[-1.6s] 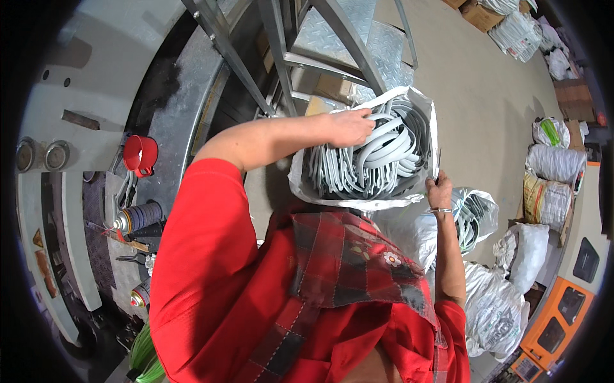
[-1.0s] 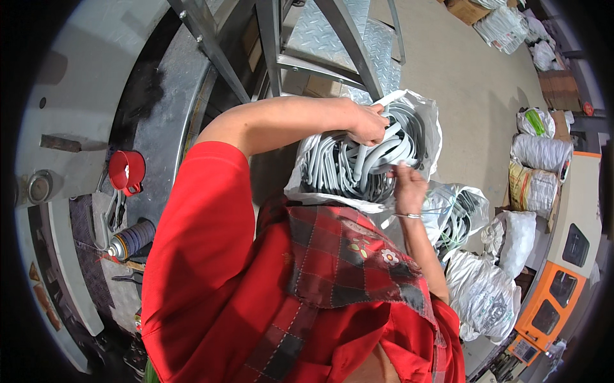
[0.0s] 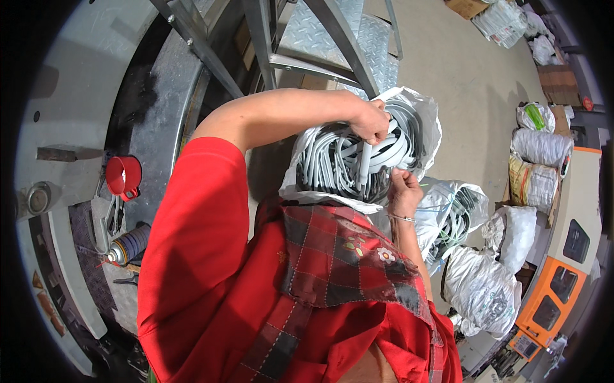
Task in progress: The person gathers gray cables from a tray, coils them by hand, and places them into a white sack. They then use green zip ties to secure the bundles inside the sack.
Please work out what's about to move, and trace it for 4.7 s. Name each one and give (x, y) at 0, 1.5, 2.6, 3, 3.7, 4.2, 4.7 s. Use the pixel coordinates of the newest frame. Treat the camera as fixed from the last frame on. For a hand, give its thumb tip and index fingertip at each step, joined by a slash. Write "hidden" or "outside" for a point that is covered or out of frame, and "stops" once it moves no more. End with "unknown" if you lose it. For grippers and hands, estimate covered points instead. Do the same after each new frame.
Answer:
white woven sack of gray cables: (361, 155) (369, 168) (363, 166) (366, 165) (376, 161) (366, 158) (371, 159)
bundle of curved gray cables: (382, 150) (405, 154) stops
long metal needle: (391, 174) hidden (436, 71) (508, 99) (368, 201) (384, 137) (346, 128)
green plastic tie string: hidden hidden (417, 127) (434, 139) (412, 142) (409, 142) (400, 144)
left hand: (369, 145)/(365, 143) (388, 120)/(384, 118) (359, 218)/(351, 207) (350, 198)/(347, 192) (361, 182)/(355, 188) (330, 121)/(324, 105) (335, 131)/(329, 130)
right hand: (401, 167)/(395, 170) (397, 115)/(397, 115) (434, 84)/(424, 88) (498, 122)/(480, 116) (368, 201)/(369, 200) (395, 166)/(387, 168) (359, 150)/(359, 147)

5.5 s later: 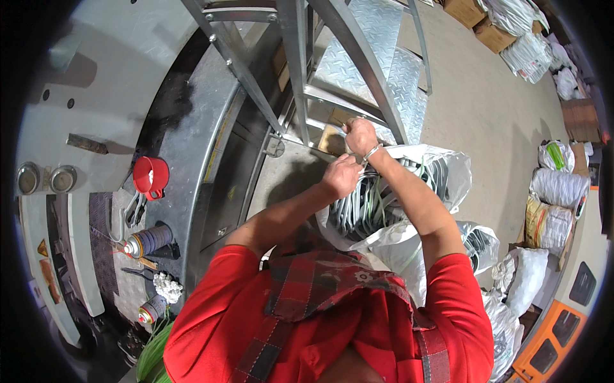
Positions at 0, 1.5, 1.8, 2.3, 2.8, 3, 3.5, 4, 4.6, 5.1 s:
long metal needle: (338, 124) hidden hidden hidden hidden (405, 224) (421, 224) hidden hidden (422, 224)
green plastic tie string: (376, 194) (416, 197) (435, 201) (419, 207) (417, 201) (427, 194) (423, 196) (414, 196) stops
left hand: (357, 173)/(359, 171) (405, 151)/(404, 156) (410, 217)/(407, 219) (421, 205)/(415, 209) (404, 186)/(401, 181) (425, 178)/(422, 183) (416, 186)/(418, 184) (414, 187)/(417, 181) (408, 174)/(412, 166) (410, 222)/(411, 213)
right hand: (346, 128)/(350, 130) (441, 195)/(440, 207) (464, 197)/(455, 203) (428, 210)/(419, 213) (431, 212)/(428, 214) (443, 195)/(441, 201) (447, 193)/(442, 195) (415, 216)/(418, 206) (430, 201)/(431, 204) (456, 191)/(444, 194)

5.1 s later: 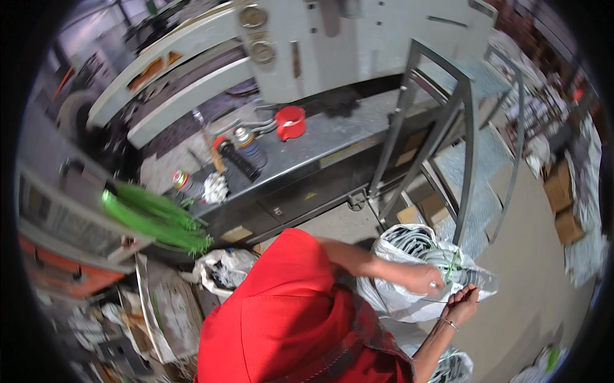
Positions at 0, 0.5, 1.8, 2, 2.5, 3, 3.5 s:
left hand: (435, 289)/(439, 284) (338, 132)/(337, 133) (392, 362)/(387, 359) (406, 366)/(408, 361) outside outside (510, 353)/(511, 351)
right hand: (478, 287)/(469, 285) (406, 253)/(406, 249) outside outside outside outside outside

